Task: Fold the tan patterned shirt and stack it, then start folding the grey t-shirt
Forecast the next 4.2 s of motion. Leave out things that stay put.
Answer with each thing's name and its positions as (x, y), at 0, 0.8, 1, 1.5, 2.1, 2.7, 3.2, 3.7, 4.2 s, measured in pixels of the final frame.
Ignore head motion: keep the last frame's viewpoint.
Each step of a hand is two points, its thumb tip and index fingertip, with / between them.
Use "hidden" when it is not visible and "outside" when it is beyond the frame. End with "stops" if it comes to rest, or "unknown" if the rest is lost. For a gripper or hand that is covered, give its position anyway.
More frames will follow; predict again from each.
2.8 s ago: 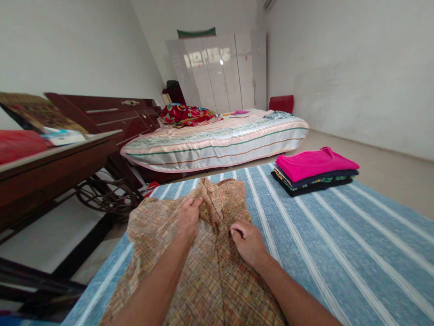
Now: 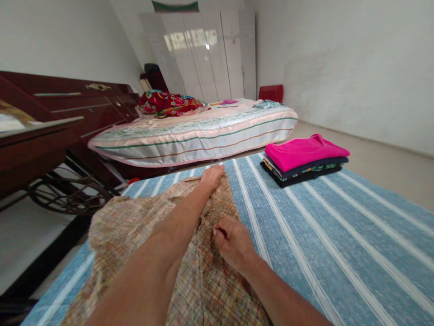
tan plaid shirt: (180, 246) (176, 250) (176, 251) (175, 266) (175, 265) (175, 259) stops
left hand: (219, 175)/(224, 171) (225, 181)/(229, 179) (225, 179)/(228, 179) (234, 196)/(234, 190) (213, 199)/(215, 196) (229, 191)/(231, 184) (216, 181)/(217, 180) (219, 178)/(220, 180) (224, 183)/(226, 182)
right hand: (219, 232)/(216, 239) (215, 237)/(214, 242) (213, 239)/(213, 236) (209, 244)/(216, 224) stops

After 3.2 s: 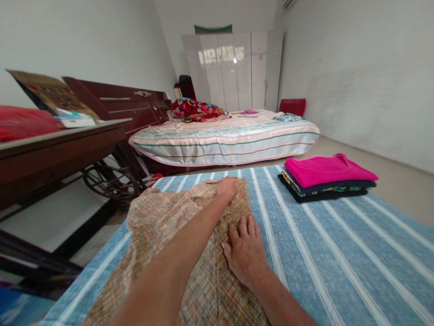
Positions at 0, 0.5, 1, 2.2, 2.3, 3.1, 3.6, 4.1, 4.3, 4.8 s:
tan plaid shirt: (194, 248) (194, 248) (194, 249) (193, 273) (192, 284) (190, 297) (189, 290) (185, 275) (187, 268) (186, 265)
left hand: (235, 185)/(235, 184) (238, 183)/(239, 185) (243, 188)/(244, 188) (211, 223)/(210, 209) (202, 231)/(203, 216) (221, 260)/(231, 245) (215, 262)/(220, 235) (200, 229)/(207, 225) (211, 213)/(212, 200) (168, 190)/(167, 197)
right hand: (224, 242)/(231, 225) (225, 241)/(231, 225) (225, 242)/(232, 225) (226, 245)/(233, 226) (226, 246)/(233, 227) (227, 247)/(234, 226) (228, 232)/(233, 218) (222, 229)/(230, 213) stops

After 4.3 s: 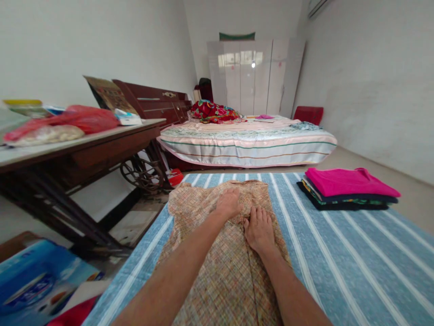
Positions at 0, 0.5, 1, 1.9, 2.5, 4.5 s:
left hand: (240, 206)/(240, 195) (206, 183)/(204, 188) (180, 202)/(177, 203) (195, 202)/(191, 201) (165, 227)/(162, 219) unknown

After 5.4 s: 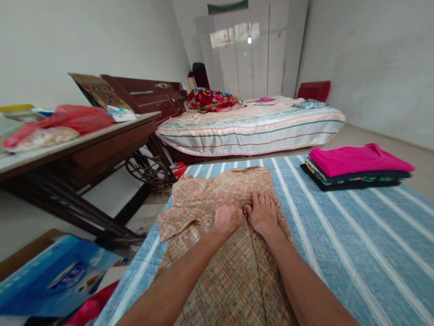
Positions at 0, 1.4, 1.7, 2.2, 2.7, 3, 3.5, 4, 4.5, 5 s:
left hand: (238, 209)/(238, 211) (241, 211)/(241, 214) (243, 214)/(245, 216) (246, 221)/(248, 224) (246, 222)/(248, 223) (251, 226)/(246, 218) (248, 223)/(246, 214) (249, 219)/(247, 217) (251, 222)/(252, 222) (198, 220)/(199, 222)

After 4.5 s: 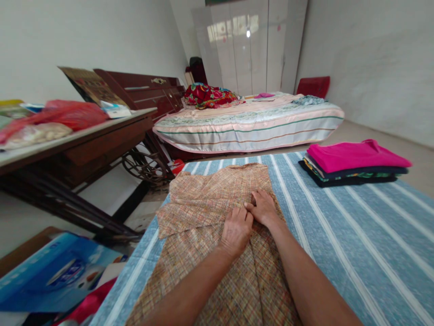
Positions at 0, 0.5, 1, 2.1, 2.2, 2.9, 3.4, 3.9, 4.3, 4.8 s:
tan plaid shirt: (222, 237) (221, 242) (220, 244) (219, 243) (219, 243) (219, 258) (216, 266) stops
left hand: (248, 219)/(250, 219) (195, 217)/(196, 219) (169, 218)/(164, 224) unknown
right hand: (246, 203)/(252, 193) (242, 210)/(252, 195) (244, 210)/(253, 196) (243, 211)/(252, 194) (243, 210)/(252, 194) (244, 209)/(253, 192) (243, 224)/(243, 228) (251, 227)/(249, 233) (250, 229)/(248, 232) (244, 231)/(241, 229)

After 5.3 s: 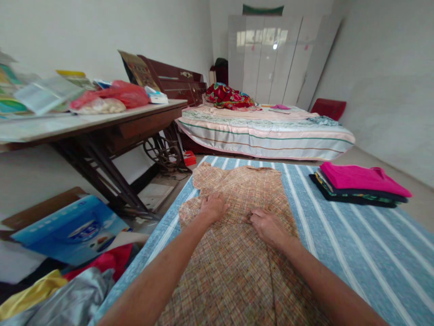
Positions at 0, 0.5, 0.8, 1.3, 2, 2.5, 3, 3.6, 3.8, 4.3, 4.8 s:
tan plaid shirt: (235, 239) (234, 239) (234, 241) (235, 242) (234, 242) (233, 245) (233, 241) (231, 230) (230, 226) (230, 226) (234, 229)
left hand: (228, 205)/(225, 199) (231, 206)/(225, 197) (232, 207)/(225, 197) (230, 211)/(224, 197) (222, 218)/(215, 202) (219, 234)/(219, 222) (226, 246)/(224, 223) (189, 204)/(188, 200) (190, 204)/(188, 205) (206, 194)/(201, 197) (229, 183)/(224, 188)
right hand: (254, 221)/(253, 226) (241, 224)/(238, 222) (235, 230)/(234, 230) (235, 228)/(231, 227) (241, 217)/(254, 200) (240, 217)/(252, 200) (237, 212)/(249, 195) (229, 200)/(239, 187) (231, 197)/(241, 186) (240, 190)/(242, 185) (250, 195)/(246, 192)

